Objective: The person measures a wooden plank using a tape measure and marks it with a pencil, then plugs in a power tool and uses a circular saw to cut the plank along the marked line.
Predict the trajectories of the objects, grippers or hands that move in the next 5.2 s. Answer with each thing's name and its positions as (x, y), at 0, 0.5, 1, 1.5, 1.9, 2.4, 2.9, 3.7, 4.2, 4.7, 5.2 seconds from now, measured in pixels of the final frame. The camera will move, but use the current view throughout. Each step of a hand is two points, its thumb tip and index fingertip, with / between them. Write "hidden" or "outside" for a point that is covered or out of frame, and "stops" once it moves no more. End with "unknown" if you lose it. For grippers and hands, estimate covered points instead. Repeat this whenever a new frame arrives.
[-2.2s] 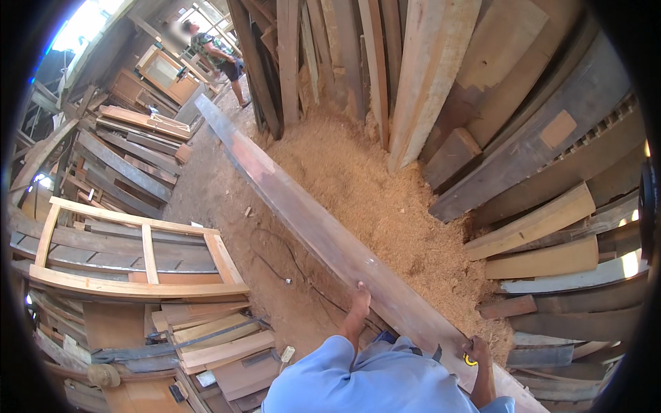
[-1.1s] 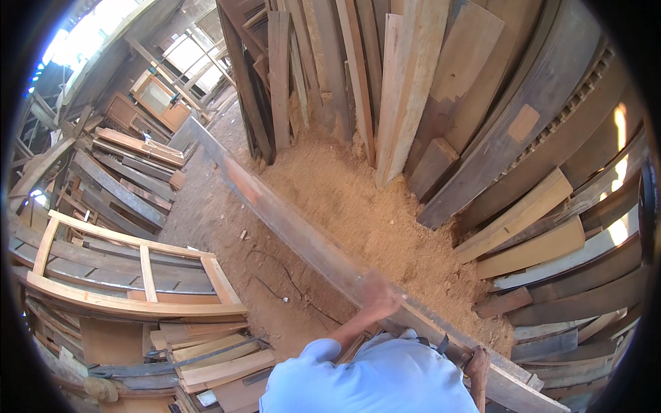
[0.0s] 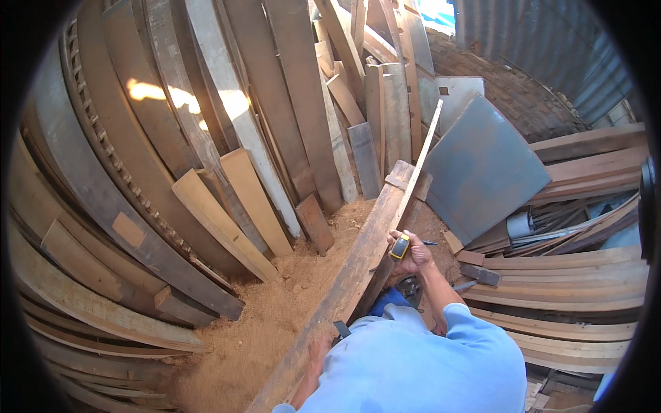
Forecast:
long wooden plank: (346, 315) (349, 307) (375, 302) (380, 302) (380, 302) (379, 299) (377, 297) (331, 309) (329, 296) (337, 299) (322, 328)
yellow and black tape measure: (400, 247) (418, 238) (438, 198) (440, 200) (441, 200) (441, 199) (439, 197) (418, 254) (402, 295) (403, 294) (363, 292)
black pencil: (428, 243) (435, 227) hidden hidden hidden hidden hidden hidden hidden hidden hidden
left hand: (335, 343)/(328, 333) (338, 347)/(328, 325) (357, 357)/(343, 339) (358, 356)/(342, 341) (356, 358)/(342, 343) (355, 357)/(342, 342) (353, 354)/(342, 337) (328, 336)/(313, 326) (313, 306)/(304, 309) (321, 311)/(310, 313) (353, 290)/(351, 284)
right hand: (404, 231)/(393, 233) (416, 217)/(411, 225) (435, 180)/(437, 189) (437, 182)/(440, 191) (438, 182)/(441, 191) (437, 181)/(441, 190) (435, 178)/(439, 188) (410, 237)/(409, 247) (396, 302)/(401, 304) (399, 293)/(402, 298) (361, 277)/(360, 283)

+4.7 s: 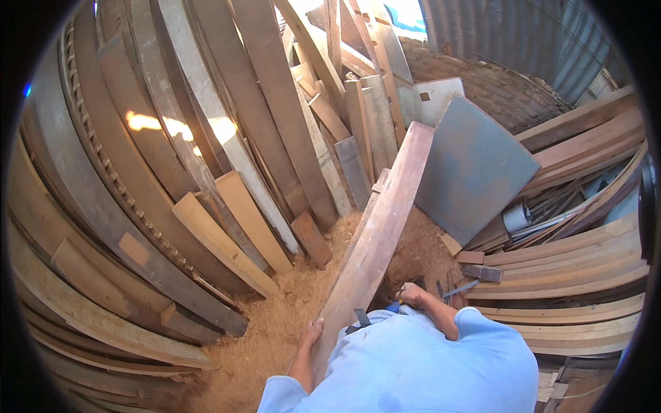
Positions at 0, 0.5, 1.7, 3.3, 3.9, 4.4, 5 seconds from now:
long wooden plank: (341, 310) (326, 339) (339, 337) stops
yellow and black tape measure: (401, 296) (360, 297) (345, 315) (373, 254) (360, 297) (334, 336) (327, 338)
black pencil: hidden hidden (396, 220) (409, 175) (392, 201) (376, 227) (354, 243)
left hand: (321, 320)/(312, 324) (348, 295)/(347, 290) (346, 307)/(350, 302) (380, 242)/(379, 242) (368, 296)/(358, 281) (343, 337)/(332, 321) (339, 341)/(327, 327)
right hand: (396, 297)/(400, 301) (356, 283)/(356, 289) (380, 223)/(380, 227) (401, 181)/(401, 186) (389, 211)/(392, 216) (377, 236)/(382, 239) (348, 255)/(351, 258)

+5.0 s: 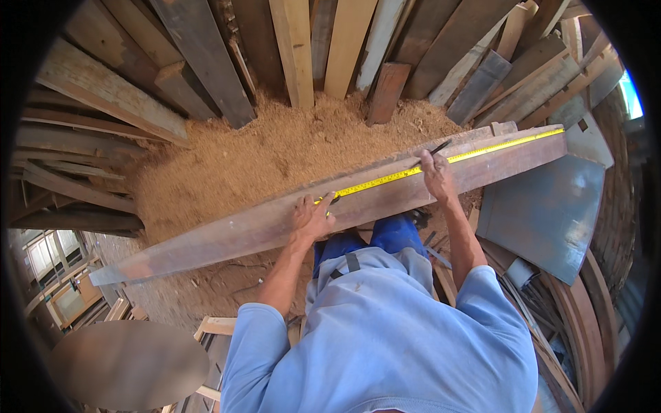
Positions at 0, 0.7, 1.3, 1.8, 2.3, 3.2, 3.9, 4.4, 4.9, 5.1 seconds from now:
long wooden plank: (315, 210) (315, 210) (315, 210) (315, 210) (315, 210) (315, 210) (317, 192) (325, 192) (346, 174) (352, 163)
yellow and black tape measure: (321, 205) (323, 206) (322, 206) (322, 206) (322, 206) (375, 217) (418, 213) (396, 264) (388, 265) (387, 270)
black pencil: (437, 150) (400, 177) (398, 179) (398, 178) (397, 178) (415, 220) (418, 252) (419, 269) (413, 274) (411, 275)
left hand: (329, 219)/(330, 194) (330, 218)/(331, 195) (330, 218)/(331, 195) (329, 218)/(331, 195) (330, 218)/(331, 196) (385, 225)/(382, 205) (321, 193)/(311, 170) (319, 190)/(309, 174) (352, 159)/(343, 157) (345, 153)/(335, 154)
right hand: (422, 154)/(418, 156) (383, 180)/(384, 178) (382, 181)/(382, 179) (382, 180)/(381, 178) (381, 180)/(381, 178) (408, 214)/(400, 218) (431, 206)/(428, 203) (398, 255)/(397, 255) (388, 262)/(391, 262) (385, 274)/(388, 271)

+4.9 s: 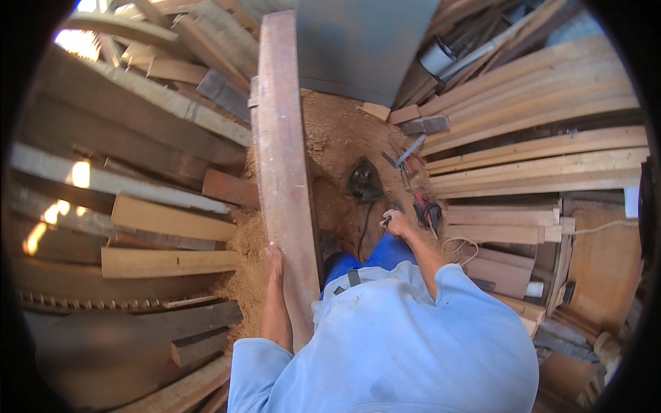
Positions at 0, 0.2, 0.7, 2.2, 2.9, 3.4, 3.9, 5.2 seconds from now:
long wooden plank: (294, 243) (287, 234) (261, 231) (290, 235) (290, 235) (290, 235) (290, 235) (300, 260)
yellow and black tape measure: (386, 221) (394, 221) (423, 196) (275, 133) (273, 131) (275, 130) (329, 242) (414, 207)
black pencil: (404, 194) (409, 194) (418, 194) (278, 148) (277, 144) (278, 146) (324, 220) (411, 183)
short reddish wood block: (230, 189) (230, 189) (230, 189) (230, 189) (232, 188) (211, 266) (270, 235) (367, 183)
left hand: (272, 242)/(273, 247) (266, 247)/(269, 252) (254, 264)/(254, 269) (260, 233)/(249, 236) (230, 191)/(221, 193) (203, 295)/(202, 296) (290, 295)/(292, 291) (280, 273)/(284, 275)
right hand: (382, 222)/(385, 216) (397, 224)/(396, 219) (423, 192)/(421, 189) (271, 138)/(268, 123) (271, 136)/(267, 124) (274, 135)/(273, 125) (310, 237)/(305, 236) (391, 192)/(388, 194)

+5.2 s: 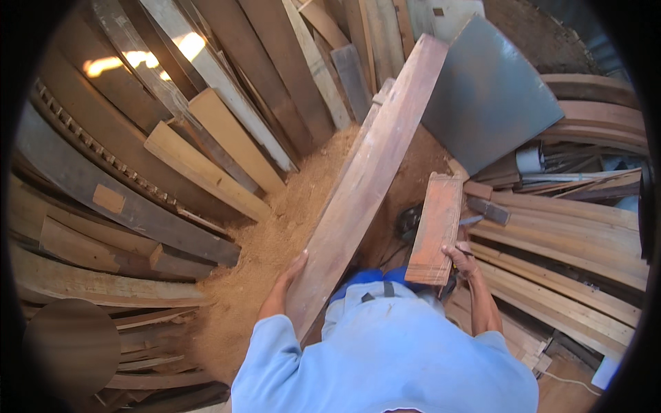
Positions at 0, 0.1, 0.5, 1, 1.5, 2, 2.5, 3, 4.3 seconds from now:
long wooden plank: (328, 253) (328, 260) (322, 267) (315, 288) (315, 295) (323, 286) (311, 282) (290, 314) (290, 314)
yellow and black tape measure: (454, 271) (449, 275) (435, 275) (416, 268) (403, 263) (395, 271) (413, 253) (371, 233) hidden
black pencil: (464, 251) (457, 254) (436, 257) (397, 227) (402, 250) (393, 252) (404, 239) (365, 228) hidden
short reddish wood block: (436, 229) (429, 233) (399, 232) (329, 237) (338, 232) (327, 239) (319, 239) stops
left hand: (305, 252)/(304, 255) (306, 253)/(308, 258) (295, 261)/(297, 275) (310, 253)/(313, 262) (310, 269)/(308, 272) (303, 273)/(306, 281) (318, 280)/(293, 276) (399, 330)/(400, 324) (401, 368)/(414, 356)
right hand: (446, 248)/(440, 248) (442, 252)/(436, 253) (413, 260)/(412, 256) (387, 235)/(394, 233) (390, 253)/(391, 255) (376, 260)/(380, 260) (402, 252)/(402, 252) (367, 227)/(356, 219) (348, 248)/(339, 239)

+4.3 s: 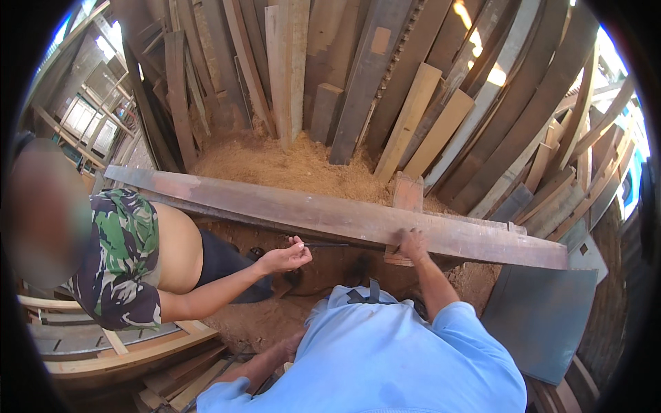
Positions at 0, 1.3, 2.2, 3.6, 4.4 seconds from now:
yellow and black tape measure: hidden hidden hidden (421, 3) (391, 251)
black pencil: hidden hidden hidden (428, 14) (384, 224)
left hand: (312, 327)/(324, 337) (331, 325)/(340, 322) (320, 302)/(326, 294) (361, 246)/(368, 243) (392, 239)/(391, 243)
right hand: (406, 242)/(408, 233) (397, 235)/(398, 228) (413, 220)/(413, 210) (417, 0)/outside (393, 250)/(391, 248)

